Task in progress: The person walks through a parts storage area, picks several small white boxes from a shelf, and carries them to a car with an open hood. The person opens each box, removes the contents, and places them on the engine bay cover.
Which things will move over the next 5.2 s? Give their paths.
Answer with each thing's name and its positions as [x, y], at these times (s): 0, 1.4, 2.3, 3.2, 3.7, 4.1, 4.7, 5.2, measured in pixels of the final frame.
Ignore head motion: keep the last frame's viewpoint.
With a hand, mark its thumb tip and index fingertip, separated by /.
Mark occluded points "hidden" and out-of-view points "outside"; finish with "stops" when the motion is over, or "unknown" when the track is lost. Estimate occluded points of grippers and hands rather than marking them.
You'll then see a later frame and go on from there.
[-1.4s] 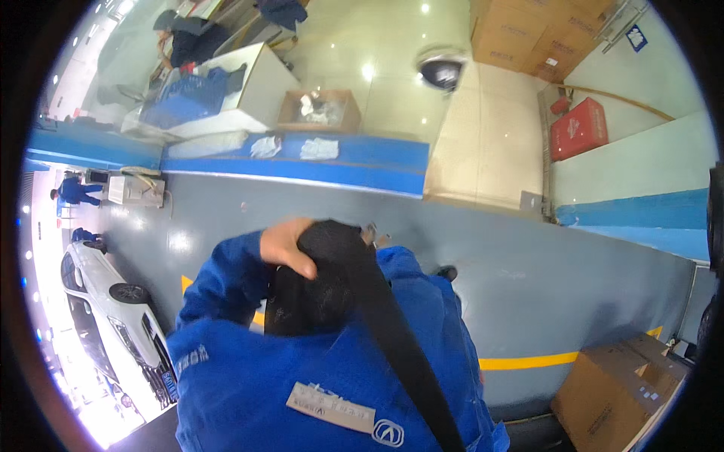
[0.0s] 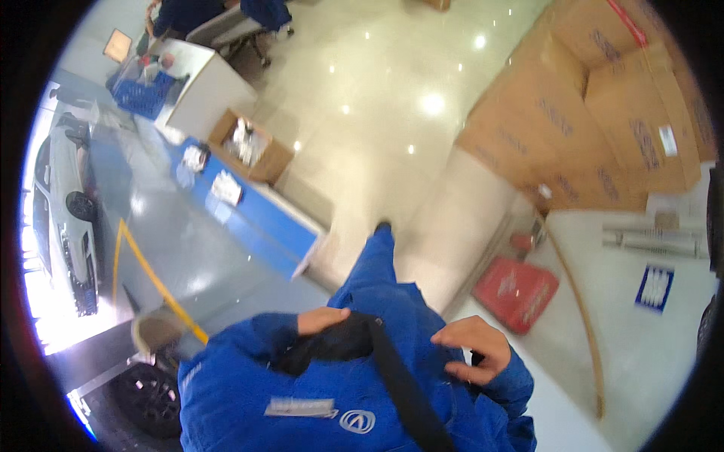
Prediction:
left hand: [343, 313]/[346, 330] outside/[476, 1] outside outside outside/[567, 1] outside outside outside
right hand: [446, 367]/[440, 341] [497, 66]/[496, 71] outside unknown

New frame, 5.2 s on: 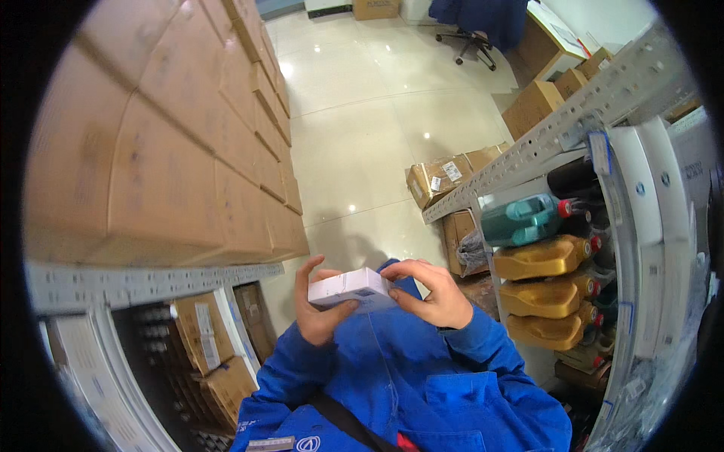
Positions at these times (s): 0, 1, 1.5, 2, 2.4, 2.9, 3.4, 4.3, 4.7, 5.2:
white Changan outer carton: [352, 292] outside outside outside outside outside outside outside outside outside
left hand: [358, 308]/[321, 257] [357, 22]/[353, 17] outside outside outside outside outside outside outside outside
right hand: [393, 296]/[384, 272] [374, 8]/[376, 2] outside outside outside outside outside outside outside outside

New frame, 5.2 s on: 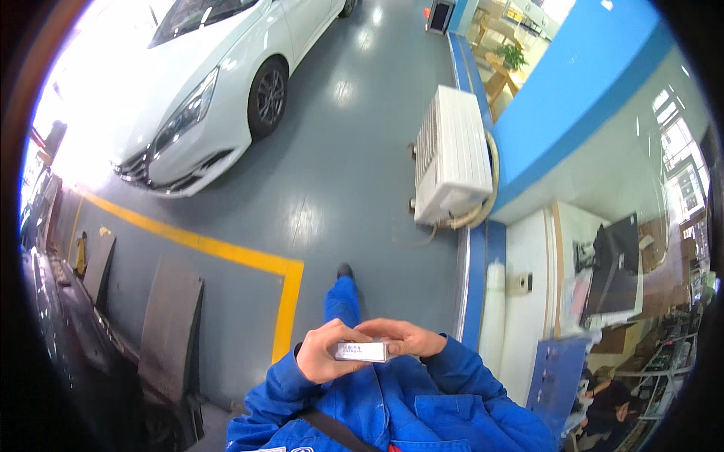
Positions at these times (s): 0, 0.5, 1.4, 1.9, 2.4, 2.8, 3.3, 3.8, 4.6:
white Changan outer carton: [362, 351] [384, 122] [399, 17] outside outside outside outside outside outside
left hand: [368, 365]/[365, 341] [385, 135]/[374, 101] [394, 12]/[390, 14] outside outside outside outside outside outside
right hand: [388, 348]/[357, 327] [414, 121]/[381, 124] [401, 23]/[401, 16] [409, 3]/outside outside outside outside outside outside

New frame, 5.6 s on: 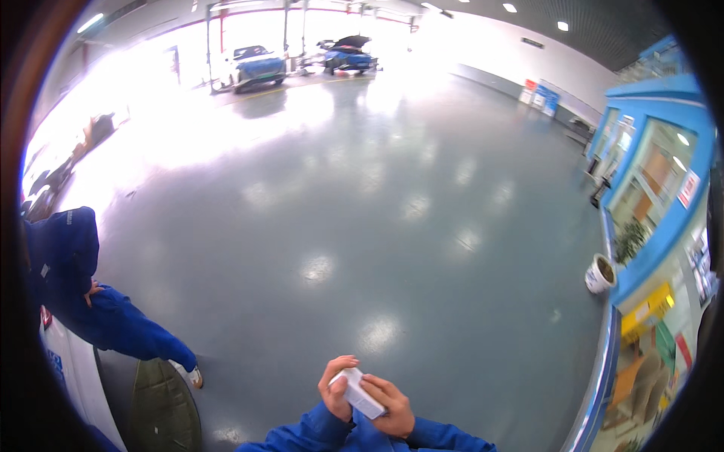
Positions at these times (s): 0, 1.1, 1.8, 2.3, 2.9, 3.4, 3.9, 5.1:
white Changan outer carton: [358, 393] [393, 233] [400, 159] [392, 146] [385, 137] [386, 122] [385, 107] [421, 69]
bunch of slim white boxes: hidden hidden hidden hidden hidden [372, 148] [370, 114] [377, 111]
slim white spark plug box: hidden hidden [377, 188] [374, 179] [362, 169] [360, 148] [358, 115] [374, 105]
slim white spark plug box: hidden hidden hidden hidden hidden [366, 145] [363, 111] [376, 106]
left hand: [342, 380]/[355, 365] [379, 228]/[389, 234] [380, 181]/[387, 184] [377, 172]/[388, 176] [361, 165]/[372, 168] [357, 145]/[372, 147] [356, 114]/[370, 114] [365, 102]/[373, 101]
right hand: [367, 408]/[362, 384] [402, 235]/[399, 231] [407, 159]/[404, 155] [396, 146]/[398, 144] [388, 136]/[389, 135] [390, 122]/[393, 124] [390, 103]/[385, 108] [423, 73]/[407, 74]

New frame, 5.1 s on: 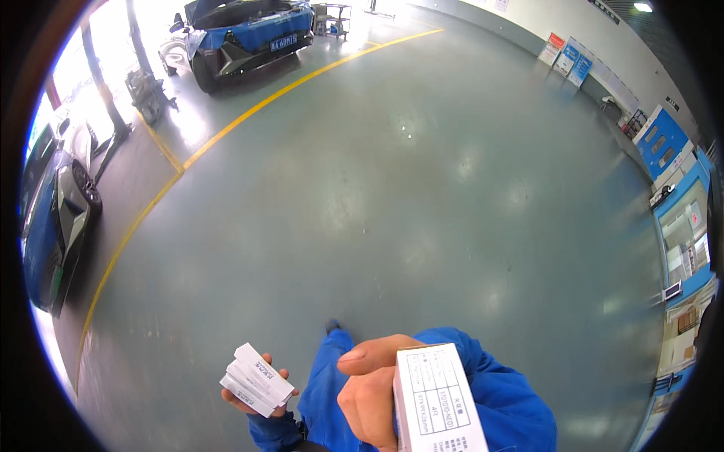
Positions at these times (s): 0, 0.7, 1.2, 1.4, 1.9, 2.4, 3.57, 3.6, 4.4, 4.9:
white Changan outer carton: [437, 401] [303, 83] [369, 147] [394, 197] [318, 80] [323, 23] [303, 22] stops
bunch of slim white boxes: [262, 374] [229, 206] [262, 96] [272, 79] [280, 52] [283, 27] [277, 33] stops
slim white spark plug box: [246, 395] [209, 207] [245, 97] [257, 80] [269, 53] [274, 29] [285, 36] stops
slim white spark plug box: [252, 385] [218, 215] [252, 105] [264, 87] [273, 59] [278, 32] stops
left hand: [217, 390]/[234, 352] [193, 205]/[224, 172] [230, 95]/[258, 87] [244, 77]/[270, 72] [263, 51]/[278, 50] [273, 25]/[281, 28] [285, 40]/[279, 39] [285, 40]/[279, 39] [287, 34]/[287, 31] [285, 33]/[285, 30]
right hand: [448, 395]/[312, 355] [326, 62]/[272, 54] [375, 143]/[371, 145] [397, 193]/[394, 200] [321, 76]/[324, 79] [327, 22]/[330, 22] [291, 34]/[287, 31] stops

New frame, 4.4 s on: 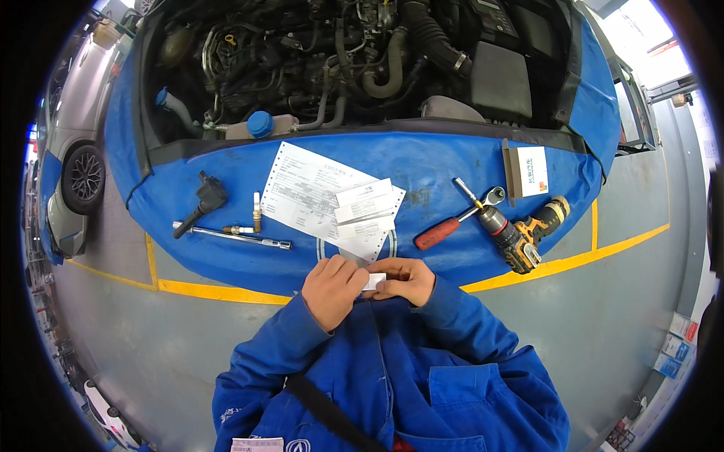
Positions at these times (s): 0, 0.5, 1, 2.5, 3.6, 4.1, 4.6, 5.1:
slim white spark plug box: [371, 281] [363, 284] [349, 282] [299, 297] [311, 300] [329, 301] [396, 225] [397, 224]
slim white spark plug box: [365, 225] [365, 225] [365, 225] [365, 225] [365, 225] [365, 225] [355, 244] [334, 284]
left hand: [355, 284]/[357, 280] [342, 288]/[350, 279] [329, 305]/[342, 271] [302, 282]/[319, 261] [315, 295]/[327, 255] [325, 282]/[336, 248] [352, 262]/[349, 239] [339, 297]/[335, 269]
right hand: [380, 285]/[365, 270] [376, 286]/[352, 275] [359, 258]/[329, 270] [316, 289]/[302, 255] [331, 289]/[324, 277] [342, 291]/[334, 273] [397, 237]/[398, 212] [366, 290]/[353, 261]

